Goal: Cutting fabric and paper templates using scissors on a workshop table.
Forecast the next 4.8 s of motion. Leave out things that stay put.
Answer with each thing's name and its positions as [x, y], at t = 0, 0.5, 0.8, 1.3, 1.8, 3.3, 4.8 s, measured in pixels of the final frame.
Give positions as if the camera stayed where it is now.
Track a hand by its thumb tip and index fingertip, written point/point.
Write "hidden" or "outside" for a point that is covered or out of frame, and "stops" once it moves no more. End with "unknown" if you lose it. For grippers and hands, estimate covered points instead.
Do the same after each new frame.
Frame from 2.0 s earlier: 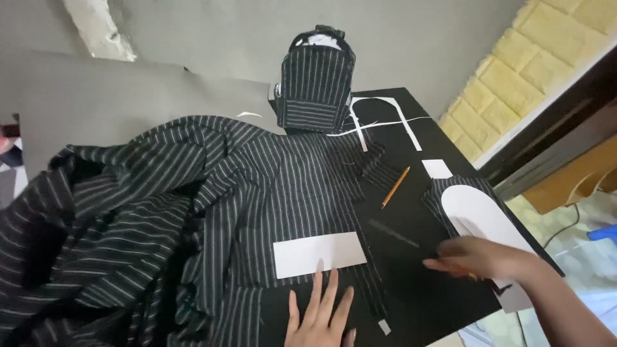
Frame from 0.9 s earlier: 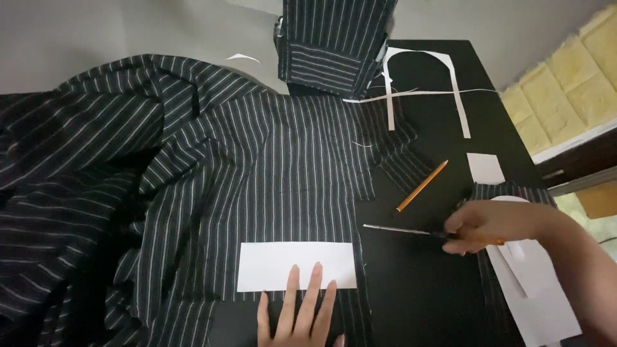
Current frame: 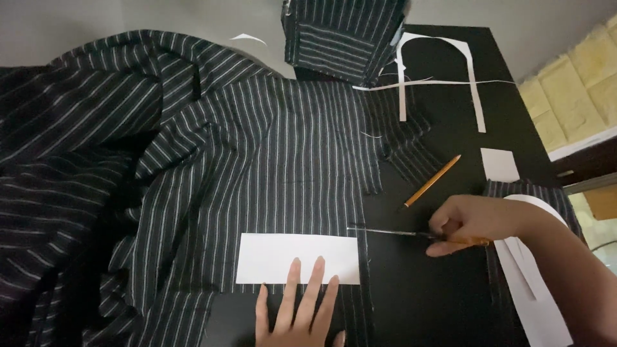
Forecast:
orange-handled scissors: [424, 235] [420, 240] [418, 240] [446, 247] outside [484, 228] [347, 194]
arch-shaped white paper template: [535, 275] [535, 275] [535, 275] [535, 275] [535, 275] [390, 158] [296, 165]
left hand: [347, 328]/[337, 276] [352, 325]/[335, 278] [348, 326]/[336, 274] [343, 337]/[337, 281] [339, 334]/[336, 280] [335, 331]/[333, 285] [334, 331]/[332, 284]
right hand: [429, 255]/[462, 240] [428, 257]/[466, 232] [422, 260]/[462, 245] [460, 261]/[498, 250] [571, 294]/outside [439, 223]/[469, 212] [334, 209]/[354, 217]

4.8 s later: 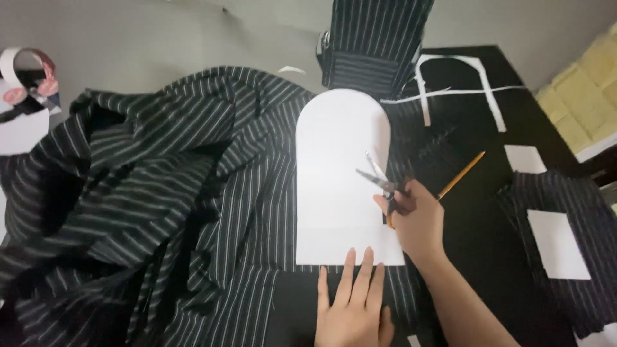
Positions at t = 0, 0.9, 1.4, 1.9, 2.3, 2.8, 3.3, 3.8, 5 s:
left hand: [387, 308]/[383, 264] [386, 306]/[381, 264] [388, 304]/[382, 265] [380, 307]/[383, 273] [303, 217]/[300, 219] [305, 207]/[295, 219] [302, 211]/[300, 210] [309, 211]/[307, 214] [309, 211]/[305, 214]

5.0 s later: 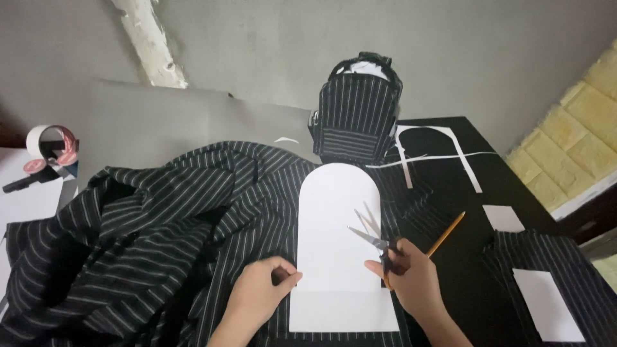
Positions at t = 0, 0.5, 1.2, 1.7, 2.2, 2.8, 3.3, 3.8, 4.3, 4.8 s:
orange-handled scissors: [381, 245] [382, 244] [389, 243] outside outside [521, 288] [418, 253] stops
arch-shaped white paper template: [338, 229] [339, 229] [340, 224] [585, 270] [594, 289] [410, 229] [350, 224] stops
left hand: [300, 276]/[296, 278] [299, 277]/[298, 279] [298, 275]/[295, 275] [299, 260]/[308, 278] [300, 263]/[307, 279] [331, 294]/[333, 271] [313, 271]/[311, 275] [307, 268]/[303, 273] [307, 267]/[300, 273] [310, 272]/[306, 269]
right hand: [367, 269]/[392, 269] [368, 271]/[391, 271] [372, 260]/[395, 268] outside outside [461, 284]/[494, 301] [389, 261]/[412, 273] [386, 265]/[406, 271] stops

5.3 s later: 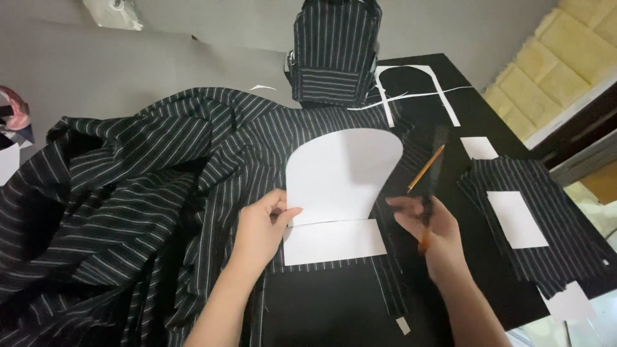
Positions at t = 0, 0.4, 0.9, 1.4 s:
orange-handled scissors: [430, 198] [401, 220] [400, 224] [411, 225]
arch-shaped white paper template: [339, 175] [337, 181] [337, 183] [338, 195]
left hand: [299, 212]/[297, 206] [298, 211]/[282, 221] [297, 216]/[299, 208] [297, 215]/[288, 222]
right hand: [397, 210]/[401, 210] [377, 243]/[397, 248] [370, 249]/[398, 246] [378, 245]/[392, 250]

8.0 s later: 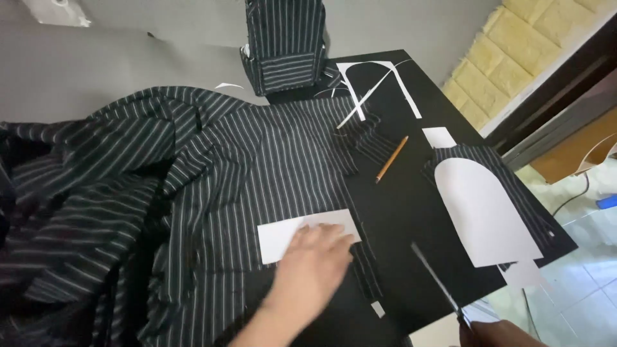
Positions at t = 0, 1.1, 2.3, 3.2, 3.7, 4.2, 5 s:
orange-handled scissors: [457, 308] hidden [422, 203] [415, 203] [407, 204] stops
left hand: [347, 262]/[349, 231] [389, 303]/[406, 320] [363, 285]/[351, 231] [349, 247]/[346, 234] stops

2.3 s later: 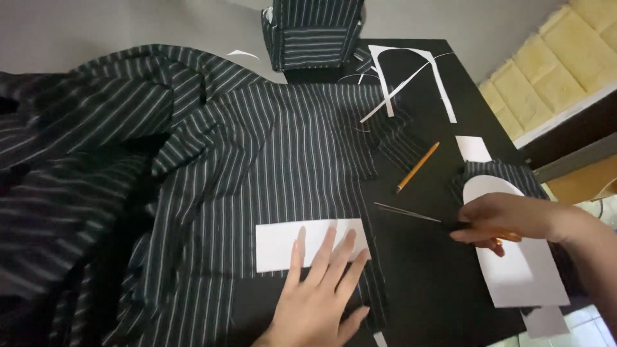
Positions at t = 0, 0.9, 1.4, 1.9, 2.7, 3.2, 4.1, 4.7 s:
orange-handled scissors: [448, 225] [437, 220] [427, 220] [424, 217] [423, 219] [434, 215] [411, 221] [406, 217]
left hand: [369, 311]/[366, 250] [359, 264]/[357, 248] [359, 266]/[357, 247] [359, 266]/[357, 246] [358, 265]/[357, 245] [357, 263]/[357, 245] [355, 266]/[354, 245] [368, 297]/[355, 245]
right hand: [450, 239]/[492, 241] [445, 235]/[468, 221] [436, 235]/[457, 219] [439, 230]/[454, 215] [441, 223]/[451, 212] [449, 227]/[460, 210] [430, 232]/[443, 211] [424, 222]/[437, 215]

